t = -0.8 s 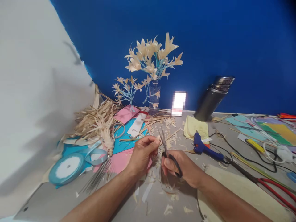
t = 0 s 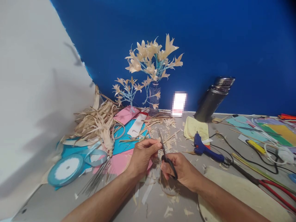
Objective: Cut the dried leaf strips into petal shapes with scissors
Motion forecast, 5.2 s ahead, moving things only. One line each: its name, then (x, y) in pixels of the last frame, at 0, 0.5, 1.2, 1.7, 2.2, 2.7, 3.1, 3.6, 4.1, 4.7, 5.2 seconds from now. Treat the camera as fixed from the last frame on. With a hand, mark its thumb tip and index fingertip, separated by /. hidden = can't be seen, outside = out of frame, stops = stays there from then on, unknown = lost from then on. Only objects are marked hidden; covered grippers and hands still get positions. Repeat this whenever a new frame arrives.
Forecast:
black-handled scissors: (165, 155) (171, 148) (179, 144) (177, 147) (164, 155) (163, 155) (164, 155) (165, 154) (179, 145) (183, 143) (184, 143)
small dried leaf piece: (160, 144) (163, 148) (169, 154) (168, 154) (159, 142) (159, 141) (159, 142) (160, 142) (167, 155) (170, 157) (170, 156)
left hand: (162, 144)/(160, 146) (164, 146)/(162, 149) (172, 156)/(170, 162) (169, 155)/(167, 159) (160, 141)/(158, 144) (160, 142)/(158, 144) (160, 141)/(158, 145) (161, 142)/(158, 146) (170, 156)/(164, 160) stops
right hand: (160, 165)/(166, 175) (161, 159)/(167, 163) (172, 155)/(172, 151) (170, 154)/(172, 152) (162, 160)/(161, 174) (161, 162)/(163, 174) (160, 161)/(163, 173) (158, 161)/(163, 172) (168, 158)/(170, 152) (171, 157)/(172, 152) (170, 156)/(174, 153)

